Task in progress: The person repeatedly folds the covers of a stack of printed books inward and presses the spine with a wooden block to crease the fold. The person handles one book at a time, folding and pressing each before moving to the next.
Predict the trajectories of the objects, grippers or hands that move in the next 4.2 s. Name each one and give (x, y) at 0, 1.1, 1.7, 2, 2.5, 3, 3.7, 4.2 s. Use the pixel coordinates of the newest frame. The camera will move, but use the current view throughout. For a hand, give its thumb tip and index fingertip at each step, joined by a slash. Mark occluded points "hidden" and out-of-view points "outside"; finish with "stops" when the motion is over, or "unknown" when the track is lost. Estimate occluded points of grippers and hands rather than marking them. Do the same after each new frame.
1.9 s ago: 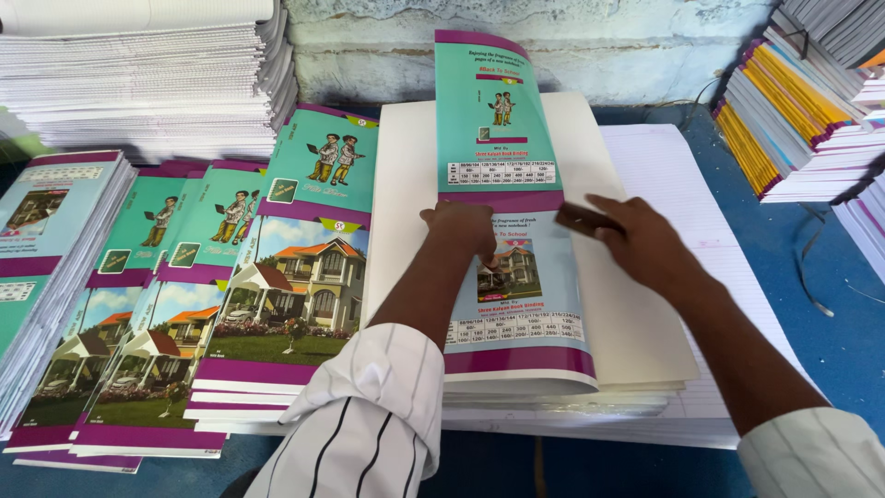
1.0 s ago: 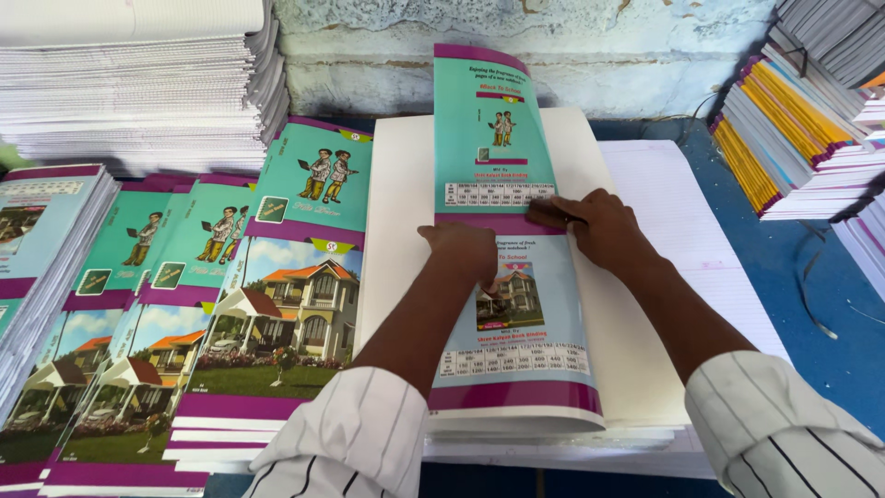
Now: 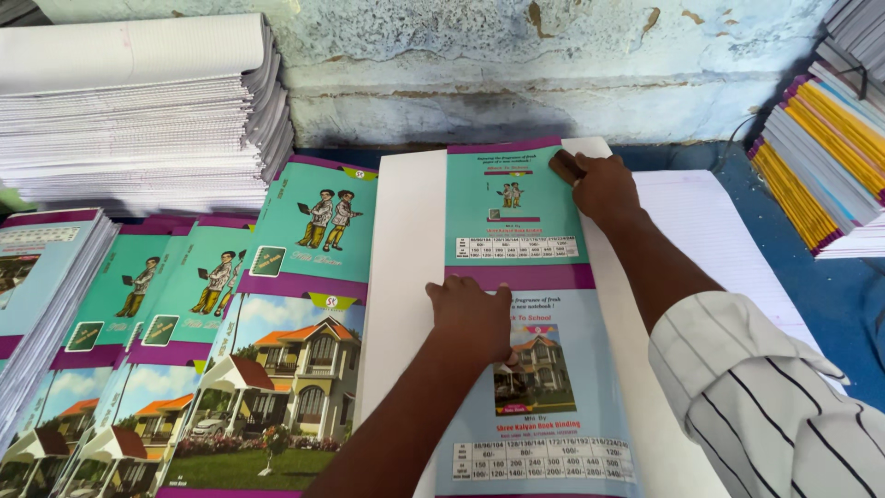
dark brown wooden block: (568, 167) (564, 181) (570, 272) (577, 322) (600, 414) (622, 491) outside outside
left hand: (513, 369)/(497, 287) (510, 365)/(499, 285) (501, 357)/(495, 290) stops
right hand: (581, 181)/(579, 153) (571, 194)/(565, 166) (585, 279)/(570, 246) (597, 329)/(576, 292) (620, 411)/(582, 374) (647, 488)/(600, 448) outside/(601, 490) outside/(611, 464)

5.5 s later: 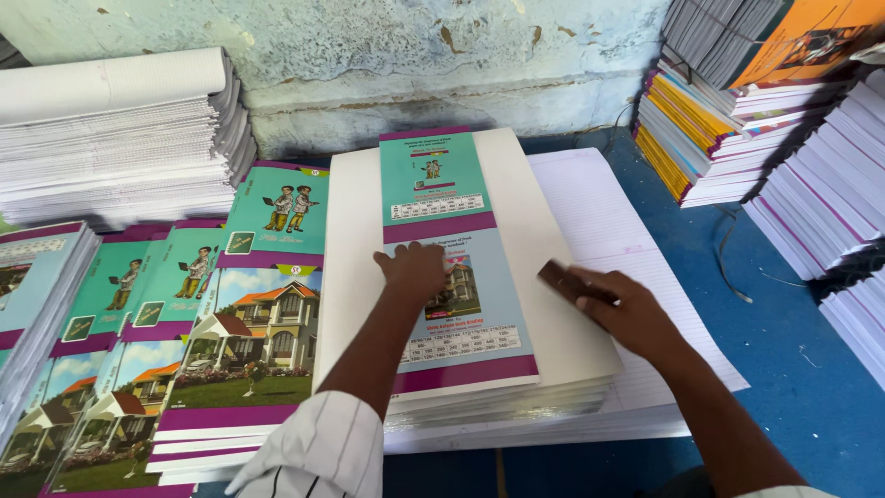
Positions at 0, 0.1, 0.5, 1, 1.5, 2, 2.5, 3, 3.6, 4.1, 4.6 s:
dark brown wooden block: (570, 285) (592, 281) (621, 327) (632, 357) (592, 381) stops
book with teal and purple cover: (447, 246) (445, 246) (443, 250) (434, 256) (403, 250) (344, 232) (297, 242) (261, 261) (250, 290) stops
left hand: (443, 272)/(434, 257) (443, 273)/(438, 264) (531, 309)/(475, 258) (511, 305)/(464, 249) (457, 272)/(443, 245) (337, 225)/(331, 192) (266, 262)/(267, 207) (201, 308)/(204, 257) (199, 341)/(191, 298) (243, 329)/(237, 320) (364, 328)/(330, 302)
right hand: (578, 302)/(571, 269) (595, 294)/(594, 261) (614, 319)/(618, 297) (592, 286)/(598, 276) (569, 304)/(584, 279) (566, 301)/(581, 278) (566, 303)/(582, 276) (567, 303)/(582, 278) (569, 305)/(582, 282) (566, 302)/(582, 279) (570, 300)/(578, 300)

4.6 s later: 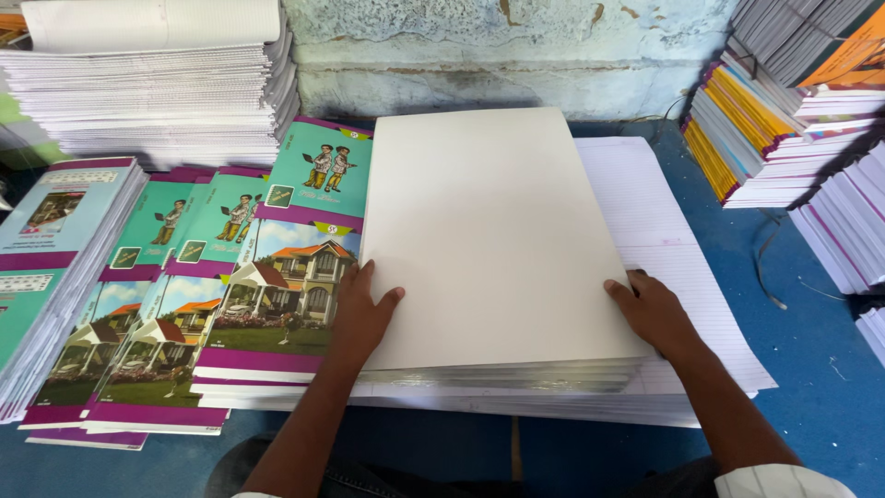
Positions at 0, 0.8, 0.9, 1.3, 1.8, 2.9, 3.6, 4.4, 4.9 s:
book with teal and purple cover: (487, 235) (492, 231) (491, 230) (491, 227) (513, 237) (528, 236) (522, 235) (495, 207) (490, 205)
left hand: (401, 291)/(368, 263) (392, 284)/(362, 260) (382, 275)/(360, 263) (377, 271)/(372, 264) (405, 282)/(386, 262) (432, 283)/(444, 262) (446, 263)/(448, 267) (454, 232)/(455, 263) (450, 234)/(455, 257)
right hand: (610, 283)/(616, 284) (615, 273)/(620, 271) (617, 271)/(620, 272) (619, 274)/(621, 275) (644, 276)/(652, 252) (685, 220)/(659, 214) (543, 252)/(534, 214) (463, 295)/(457, 259) (484, 224)/(486, 199)

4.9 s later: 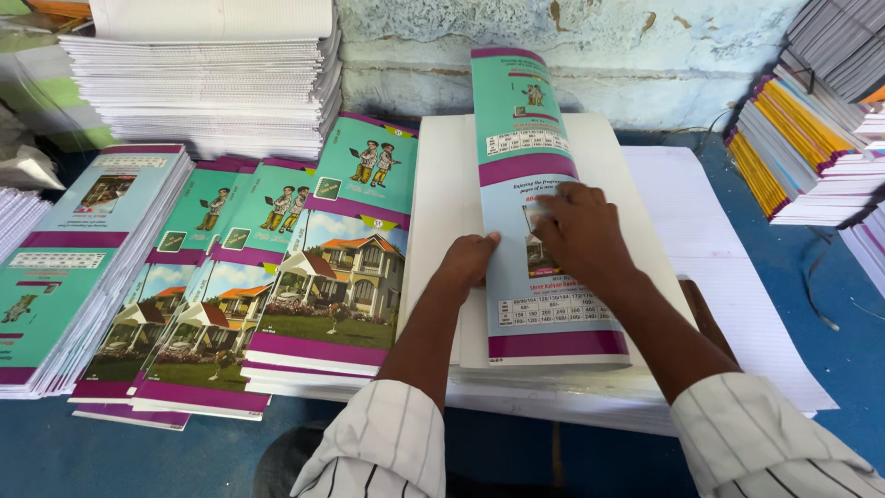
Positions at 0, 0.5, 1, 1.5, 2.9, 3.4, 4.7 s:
left hand: (495, 234)/(498, 257) (490, 235)/(487, 250) (491, 238)/(477, 246) (481, 240)/(466, 243) (463, 240)/(456, 239) (469, 236)/(467, 225) (500, 249)/(500, 216)
right hand: (540, 225)/(542, 200) (537, 222)/(557, 183) (539, 224)/(557, 188) (540, 211)/(564, 177) (529, 224)/(551, 186) (529, 225)/(550, 187) (528, 237)/(542, 197)

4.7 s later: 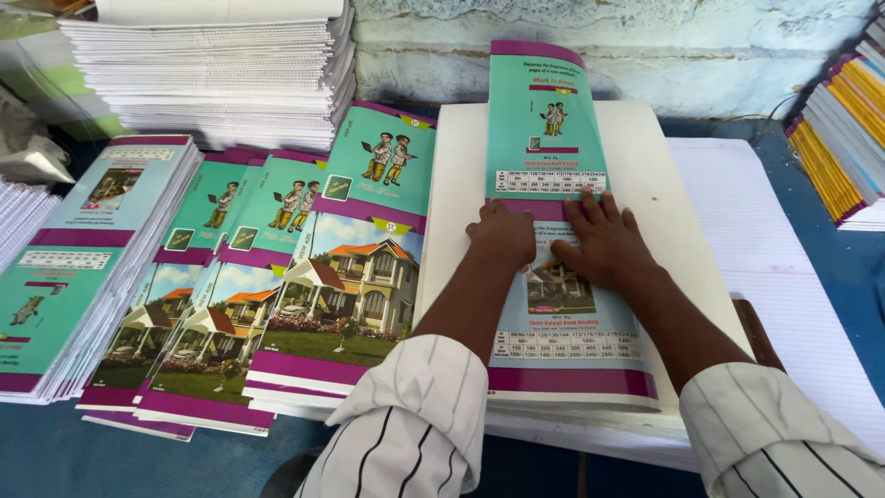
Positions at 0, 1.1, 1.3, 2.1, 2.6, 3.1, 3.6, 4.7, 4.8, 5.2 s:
dark brown wooden block: (755, 335) (755, 335) (755, 335) (778, 273) (626, 235) (618, 245) (606, 192) (596, 104) (596, 99) (595, 84)
left hand: (523, 259)/(524, 220) (539, 284)/(523, 233) (541, 285)/(524, 232) (539, 286)/(523, 230) (538, 284)/(523, 226) (540, 287)/(530, 225) (540, 288)/(530, 230) (547, 292)/(533, 214) stops
right hand: (555, 246)/(572, 200) (691, 235)/(690, 228) (731, 272)/(738, 261) (747, 268)/(763, 262) (624, 243)/(597, 215) (623, 258)/(607, 227) (619, 213)/(604, 185) (604, 143)/(609, 116) (603, 141)/(609, 114) (595, 111)/(604, 108)

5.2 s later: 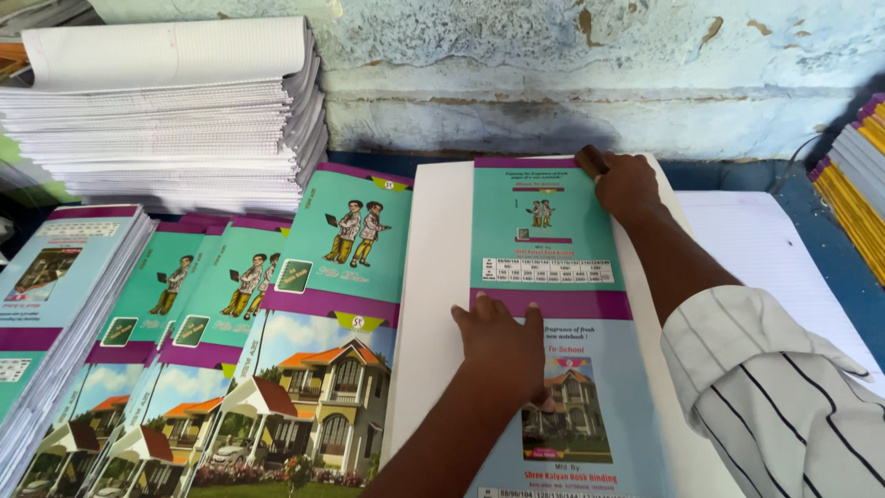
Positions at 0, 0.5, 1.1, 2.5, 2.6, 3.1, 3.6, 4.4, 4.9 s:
dark brown wooden block: (593, 163) (591, 171) (597, 226) (609, 341) (613, 341) (607, 333) (612, 343) (638, 459) outside
book with teal and purple cover: (552, 321) (550, 322) (547, 318) (546, 325) (550, 324) (545, 324) (544, 324) (552, 332) (556, 343)
left hand: (547, 415)/(524, 304) (545, 414)/(525, 304) (537, 397)/(524, 298) (537, 395)/(518, 309) (537, 392)/(520, 307) (536, 380)/(515, 302) (541, 385)/(516, 303) (544, 391)/(520, 302) (546, 390)/(523, 303)
right hand: (593, 165)/(602, 160) (596, 187)/(601, 160) (603, 241)/(603, 209) (629, 362)/(616, 319) (631, 361)/(617, 319) (626, 355)/(613, 313) (633, 365)/(617, 322) (669, 480)/(628, 436) outside

